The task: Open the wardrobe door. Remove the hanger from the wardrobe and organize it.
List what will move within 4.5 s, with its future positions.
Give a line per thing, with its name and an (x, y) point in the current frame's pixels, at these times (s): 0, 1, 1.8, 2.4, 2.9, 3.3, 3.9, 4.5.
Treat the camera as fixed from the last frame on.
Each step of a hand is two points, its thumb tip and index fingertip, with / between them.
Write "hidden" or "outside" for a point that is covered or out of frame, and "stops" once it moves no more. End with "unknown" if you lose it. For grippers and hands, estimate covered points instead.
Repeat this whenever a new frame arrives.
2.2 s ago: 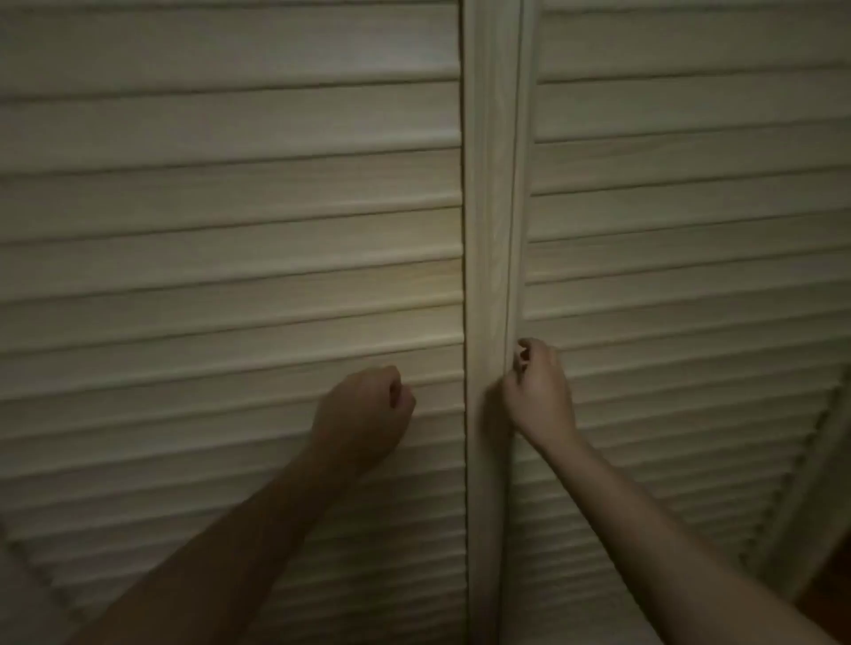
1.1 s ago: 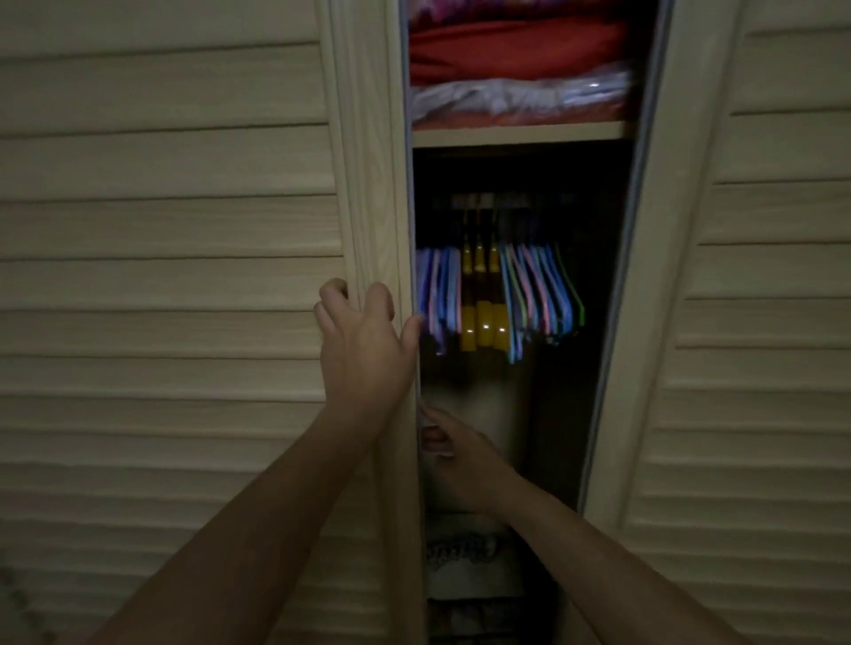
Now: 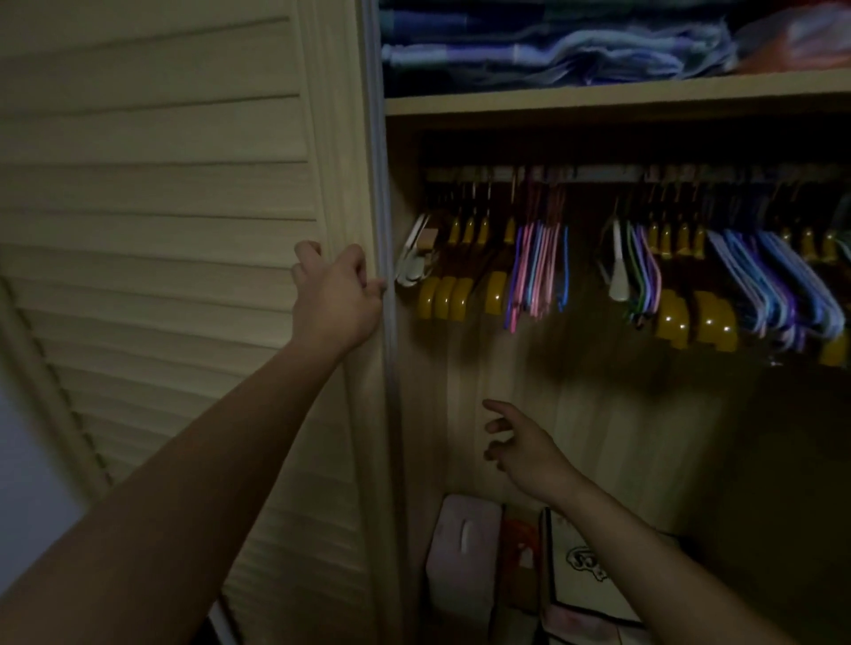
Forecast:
louvered sliding wardrobe door: (186, 293) (380, 363) stops
bunch of colorful wire and wooden hangers: (731, 273) (731, 273) (704, 287) (693, 292) (703, 292) (673, 284) (621, 268) (646, 267)
light blue wire hanger: hidden hidden hidden hidden outside outside (804, 254) (840, 268)
left hand: (382, 276)/(360, 279) (731, 313)/(730, 317) (651, 276)/(622, 249) (661, 276)/(648, 238) (664, 290)/(658, 258) (645, 279)/(630, 260) (688, 269)/(683, 256) (739, 291)/(716, 289)
right hand: (496, 453)/(480, 409) (826, 384)/(803, 352) outside outside outside (850, 301)/outside (755, 288)/(764, 270) outside

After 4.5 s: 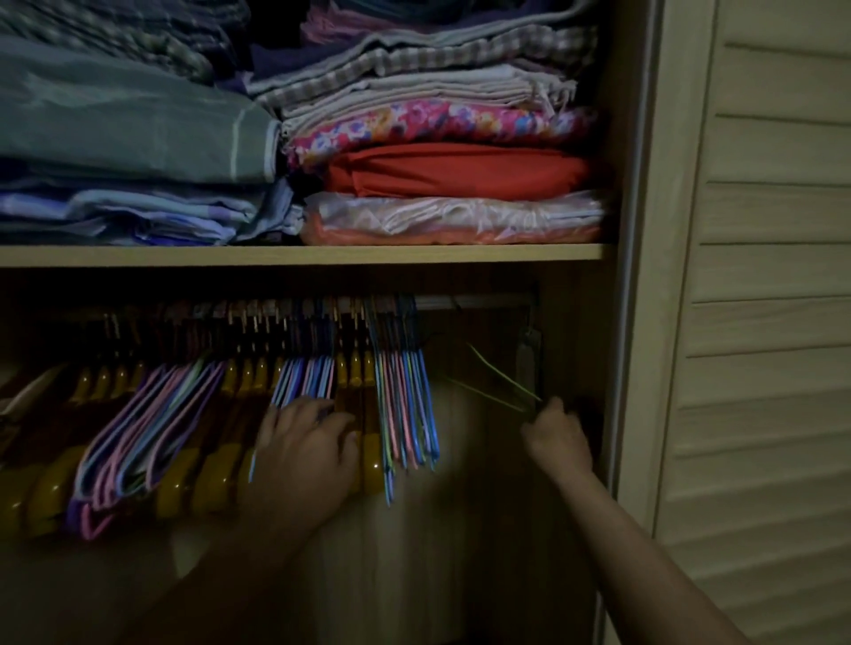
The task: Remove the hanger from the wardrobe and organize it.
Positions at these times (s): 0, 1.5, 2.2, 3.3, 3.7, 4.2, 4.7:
light blue wire hanger: (428, 396) (522, 385) (496, 363) outside outside (532, 423) (525, 368)
green wire hanger: (495, 379) hidden (437, 392) stops
left hand: (349, 435)/(347, 428) (503, 389)/(522, 359) (454, 456)/(451, 424) outside outside (420, 433)/(427, 447) (391, 417)/(399, 432)
right hand: (524, 422)/(542, 406) (547, 397)/(542, 404) (505, 344)/(496, 364) outside outside (565, 474)/(560, 492) (532, 398)/(530, 405)

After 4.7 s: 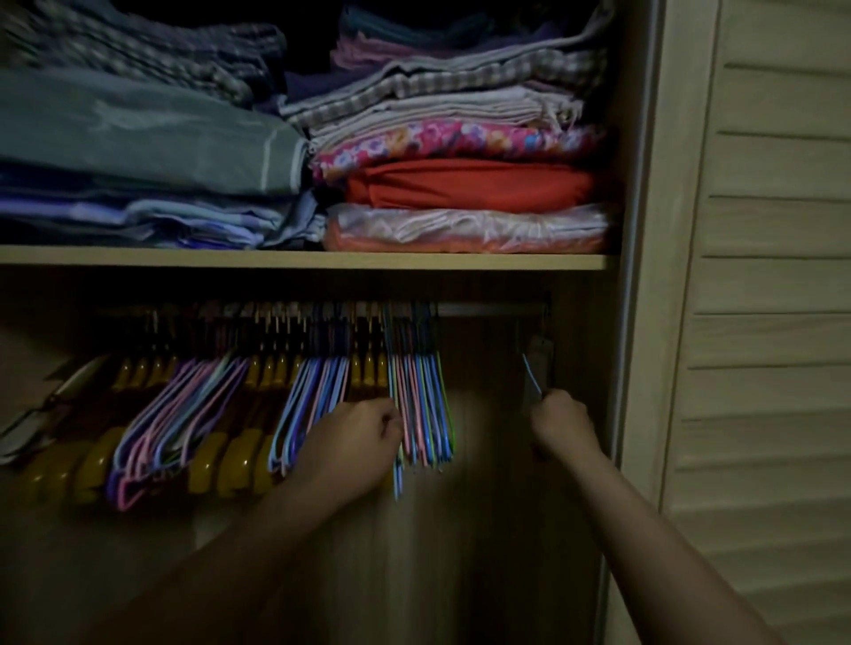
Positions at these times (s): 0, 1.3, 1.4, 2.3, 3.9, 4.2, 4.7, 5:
light blue wire hanger: (532, 375) (526, 409) stops
green wire hanger: (447, 399) (445, 399) (446, 402) (456, 389) outside outside outside (553, 522)
left hand: (396, 413)/(404, 428) (340, 430)/(347, 448) (332, 437)/(335, 451) (318, 423)/(323, 445) outside outside outside (326, 561)/(340, 575)
right hand: (537, 404)/(536, 411) (451, 415)/(450, 427) (450, 423)/(455, 437) (472, 403)/(471, 417) outside outside outside (595, 585)/(594, 627)

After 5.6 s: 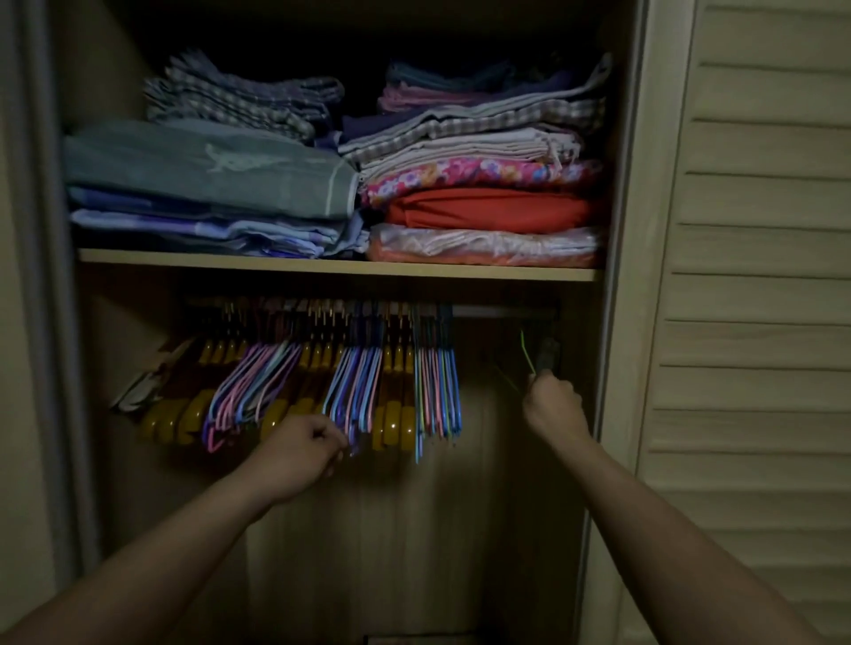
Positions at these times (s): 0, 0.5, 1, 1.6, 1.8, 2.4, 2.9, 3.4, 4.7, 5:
green wire hanger: (527, 362) (541, 368) (539, 382) stops
deep blue wire hanger: (456, 386) (456, 386) (455, 384) (469, 371) (486, 357) outside outside outside (527, 384) (512, 363)
left hand: (336, 437)/(348, 451) (333, 463)/(342, 473) (337, 462)/(347, 471) (319, 468)/(327, 479) (310, 474)/(318, 485) outside outside outside (347, 432)/(361, 440) (357, 411)/(366, 424)
right hand: (531, 382)/(532, 387) (550, 406)/(546, 400) (454, 398)/(453, 412) (483, 378)/(482, 391) (491, 354)/(500, 352) (486, 623)/(495, 634) outside outside (546, 411)/(548, 431) (514, 385)/(518, 395)

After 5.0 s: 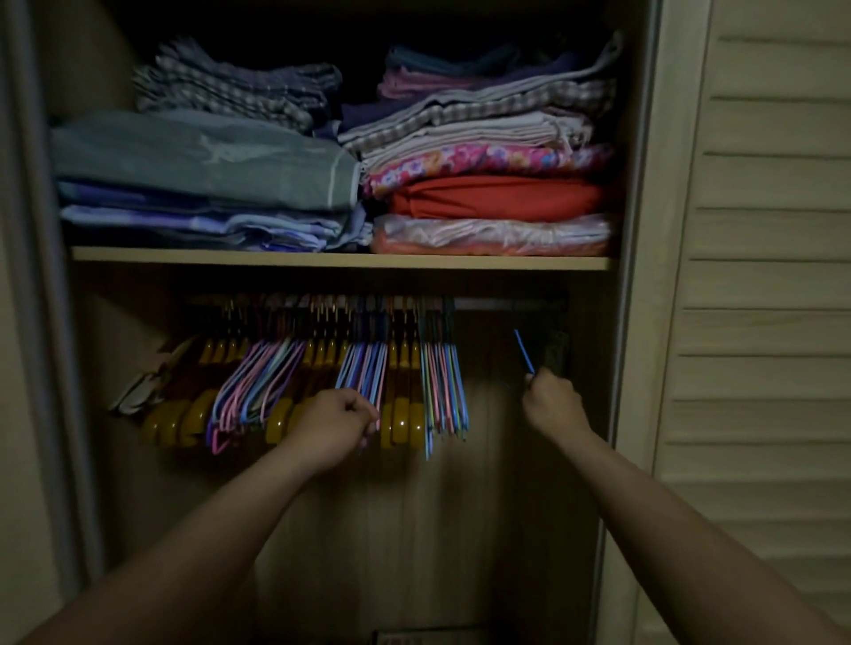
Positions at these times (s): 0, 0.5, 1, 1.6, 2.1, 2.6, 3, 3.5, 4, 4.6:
deep blue wire hanger: (524, 356) (537, 357) (533, 381) stops
sky blue wire hanger: (461, 383) (461, 383) (461, 383) (464, 377) (484, 349) (485, 363) (476, 509) outside outside (470, 594)
left hand: (366, 409)/(376, 422) (354, 428)/(369, 439) (350, 427)/(365, 435) (327, 432)/(341, 441) (322, 440)/(335, 449) (334, 480)/(341, 492) (328, 607)/(338, 616) outside outside outside
right hand: (526, 379)/(530, 389) (552, 396)/(549, 366) (466, 379)/(469, 394) (463, 385)/(459, 391) (491, 344)/(490, 341) (490, 353)/(493, 345) (509, 501)/(504, 497) (478, 628)/(461, 625) outside outside

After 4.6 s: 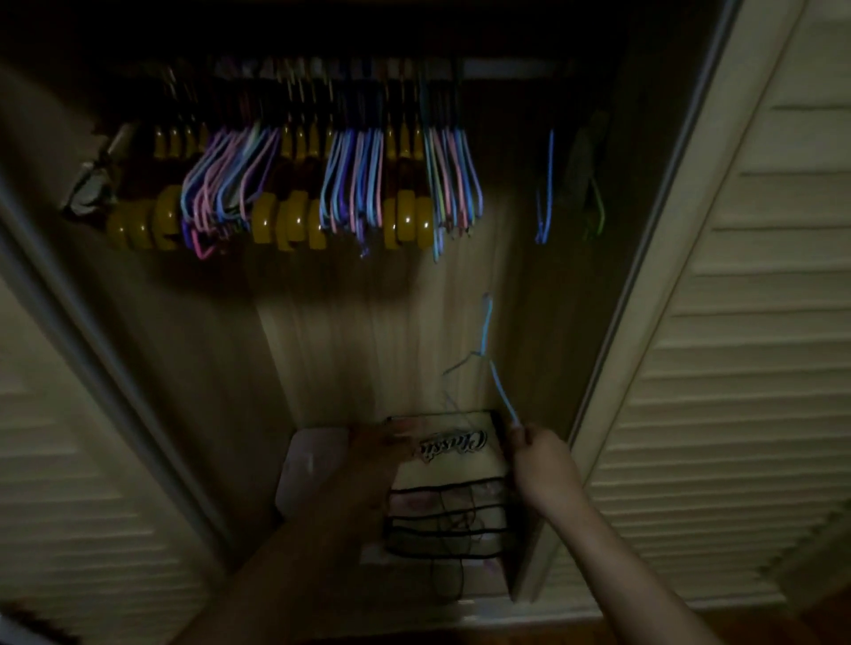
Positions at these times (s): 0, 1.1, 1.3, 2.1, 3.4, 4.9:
deep blue wire hanger: (547, 186) (547, 186) (563, 144) (588, 182) stops
sky blue wire hanger: (481, 379) (544, 139) (558, 149) (583, 185) stops
lavender wire hanger: (473, 173) (473, 173) (473, 173) (468, 171) (351, 469) (512, 256)
left hand: (419, 444)/(424, 428) (359, 201)/(377, 215) (363, 206)/(382, 215) (368, 208)/(384, 219) (304, 476)/(315, 481) (402, 264)/(412, 258)
right hand: (514, 423)/(508, 449) (544, 182)/(551, 147) (559, 191)/(560, 176) (464, 183)/(461, 192) (473, 365)/(472, 380) (559, 295)/(557, 320)

